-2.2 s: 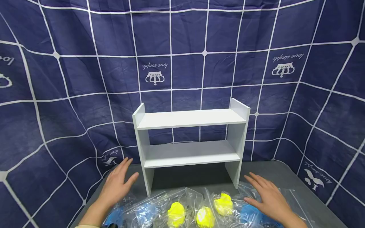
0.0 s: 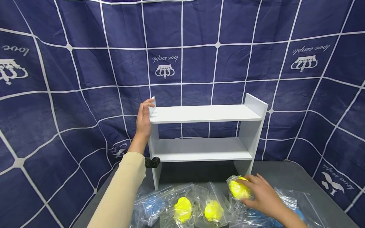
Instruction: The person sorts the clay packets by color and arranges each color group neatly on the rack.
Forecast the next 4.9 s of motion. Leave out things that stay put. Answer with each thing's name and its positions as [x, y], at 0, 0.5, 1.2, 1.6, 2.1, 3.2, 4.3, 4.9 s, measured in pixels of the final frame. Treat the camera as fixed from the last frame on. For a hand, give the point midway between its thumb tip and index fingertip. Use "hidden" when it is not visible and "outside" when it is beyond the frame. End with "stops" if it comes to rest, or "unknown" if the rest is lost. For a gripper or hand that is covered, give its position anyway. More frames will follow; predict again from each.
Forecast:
yellow clay in clear zip bag: [240, 189] [243, 163] [238, 106] [237, 103] [237, 107] stops
right hand: [238, 194] [241, 168] [237, 109] [237, 103] [235, 105] [241, 125] [214, 202] [211, 215]

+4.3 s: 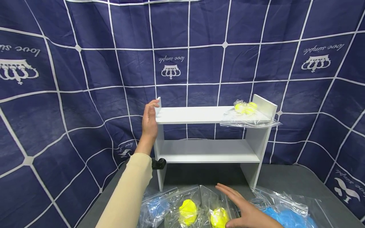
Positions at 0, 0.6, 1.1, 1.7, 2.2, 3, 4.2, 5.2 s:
yellow clay in clear zip bag: [219, 218] [219, 218] [221, 219] [221, 218] [223, 214] [226, 170] [225, 97] [222, 109]
right hand: [220, 206] [216, 219] [216, 223] [217, 222] [220, 217] [229, 172] [228, 93] [224, 98]

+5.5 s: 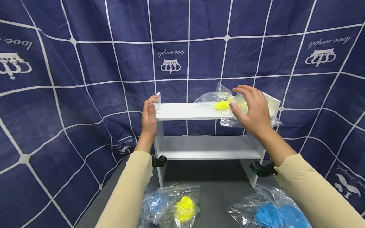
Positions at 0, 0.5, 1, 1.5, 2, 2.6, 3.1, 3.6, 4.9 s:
yellow clay in clear zip bag: [185, 209] [185, 209] [185, 209] [185, 209] [185, 210] [185, 213] [187, 211] [191, 199] [199, 117]
right hand: [232, 96] [222, 132] [194, 184] [183, 206] [181, 210] [182, 216] [184, 214] [191, 201] [200, 119]

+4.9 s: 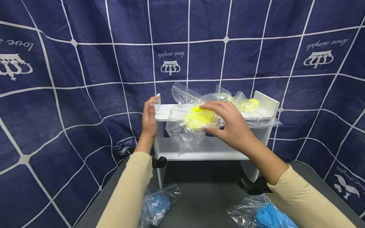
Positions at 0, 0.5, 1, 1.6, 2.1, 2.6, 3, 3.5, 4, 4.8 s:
yellow clay in clear zip bag: [199, 118] [194, 101] [192, 108] stops
right hand: [200, 119] [193, 101] [192, 103] [191, 102] [203, 115] [220, 144] [234, 165] [252, 189] [265, 208] [264, 220]

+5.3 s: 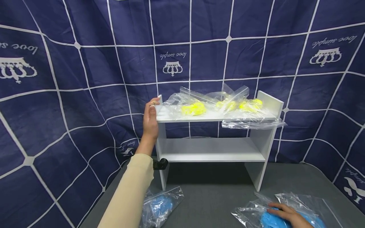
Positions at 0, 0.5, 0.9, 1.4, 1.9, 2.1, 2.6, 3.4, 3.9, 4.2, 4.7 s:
blue clay in clear zip bag: [274, 220] [272, 208] [266, 189] [251, 163] [242, 150] [243, 150] [241, 148] stops
right hand: [269, 223] [267, 212] [262, 194] [248, 166] [242, 151] [243, 150] [241, 147] [255, 150] [271, 165] [274, 181] [285, 204]

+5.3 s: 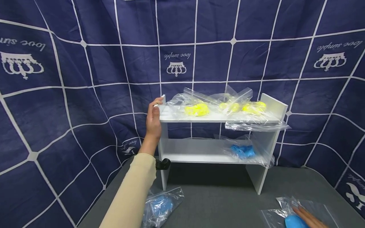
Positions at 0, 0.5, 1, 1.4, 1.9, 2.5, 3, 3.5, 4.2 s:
blue clay in clear zip bag: [295, 222] [294, 221] [293, 220] [284, 216] [265, 209] [239, 186] [227, 161] [221, 149] [216, 151]
right hand: [295, 223] outside [293, 227] [283, 224] [260, 215] [237, 190] [225, 164] [219, 151] [214, 155]

